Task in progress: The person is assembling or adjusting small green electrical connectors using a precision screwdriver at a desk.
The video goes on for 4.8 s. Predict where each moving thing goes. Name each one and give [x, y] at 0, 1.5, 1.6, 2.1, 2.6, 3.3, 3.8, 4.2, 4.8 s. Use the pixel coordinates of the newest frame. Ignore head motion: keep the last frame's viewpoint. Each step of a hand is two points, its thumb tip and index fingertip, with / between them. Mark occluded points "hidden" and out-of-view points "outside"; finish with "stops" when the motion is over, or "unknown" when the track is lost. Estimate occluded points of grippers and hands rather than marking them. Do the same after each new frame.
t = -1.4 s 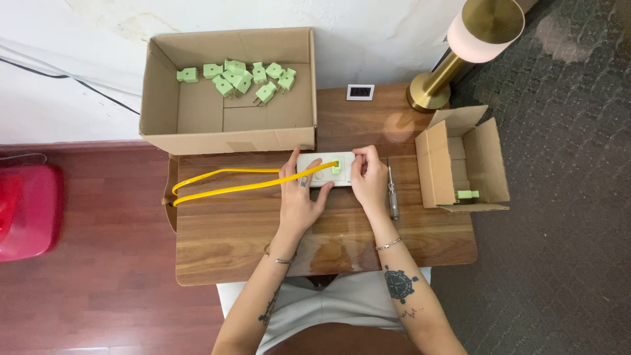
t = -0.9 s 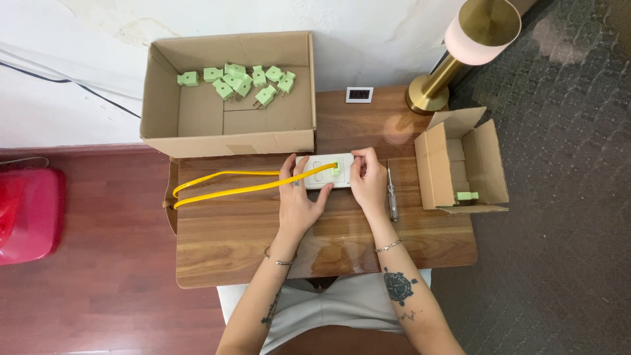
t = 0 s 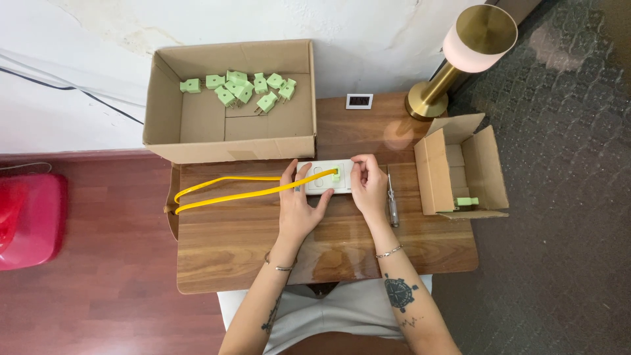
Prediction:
green electrical plug: [336, 176] [337, 174] [336, 174] [337, 174] [337, 173] [347, 170] [346, 169] [351, 185] [353, 216]
yellow cable: [246, 195] [246, 195] [246, 195] [246, 195] [246, 195] [249, 193] [246, 193] [246, 201] [246, 213]
left hand: [331, 190]/[310, 163] [332, 191]/[313, 165] [331, 190]/[313, 165] [331, 189]/[313, 164] [331, 189]/[312, 162] [331, 188]/[312, 162] [330, 191]/[314, 167] [334, 222]/[334, 217] [349, 225]/[347, 211]
right hand: [357, 166]/[353, 162] [330, 181]/[335, 166] [329, 180]/[334, 166] [329, 180]/[334, 166] [329, 181]/[334, 166] [343, 175]/[344, 158] [343, 176]/[346, 162] [344, 192]/[349, 176] [355, 222]/[353, 201]

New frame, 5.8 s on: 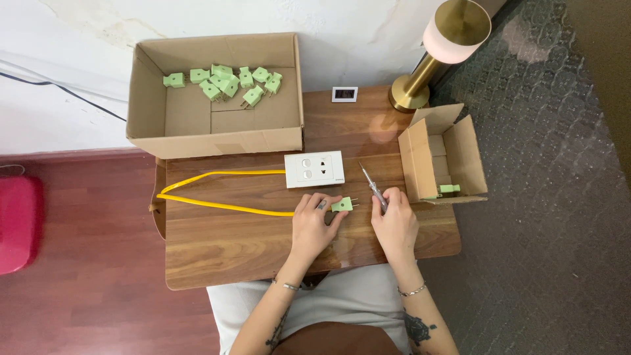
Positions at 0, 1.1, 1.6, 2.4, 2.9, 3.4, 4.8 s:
clear-handled screwdriver: [375, 188] [361, 190] [358, 190] [355, 191] [362, 195] [360, 193] [354, 195]
right hand: [374, 199]/[385, 200] [350, 191]/[361, 188] [346, 191]/[360, 191] [343, 193]/[352, 193] [357, 198]/[355, 199] [346, 196]/[359, 195] [356, 199]/[342, 192]

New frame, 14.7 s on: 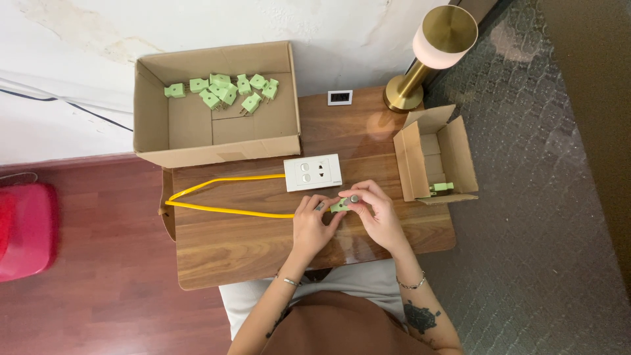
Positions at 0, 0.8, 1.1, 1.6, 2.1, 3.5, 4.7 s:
clear-handled screwdriver: [350, 200] [374, 182] stops
left hand: [343, 213]/[338, 201] [344, 213]/[338, 200] [343, 212]/[339, 200] [342, 213]/[338, 200] [341, 226]/[338, 211] [323, 216]/[324, 212] [322, 215]/[323, 214]
right hand: [348, 201]/[340, 195] [375, 196]/[376, 195] [374, 196]/[374, 194] [360, 199]/[354, 197] [361, 198]/[355, 196] [341, 214]/[341, 204] [342, 218]/[341, 203]

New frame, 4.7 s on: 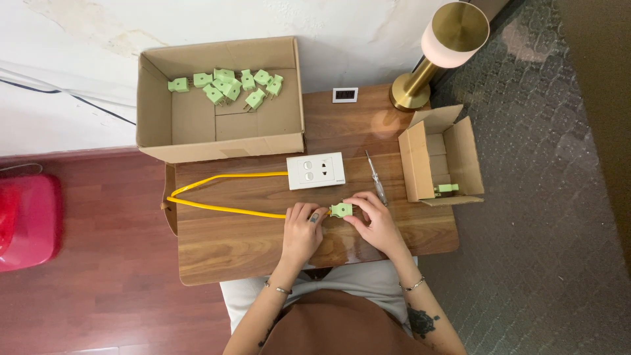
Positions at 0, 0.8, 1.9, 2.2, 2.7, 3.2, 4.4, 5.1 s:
green plug cover: [342, 209] [354, 194] [346, 198] [346, 199] [346, 189] stops
right hand: [344, 217]/[344, 203] [361, 198]/[358, 188] [354, 202]/[347, 197] [353, 202]/[347, 198] [354, 200]/[346, 193] [359, 202]/[349, 197] [361, 207]/[359, 207] [362, 205]/[360, 203]

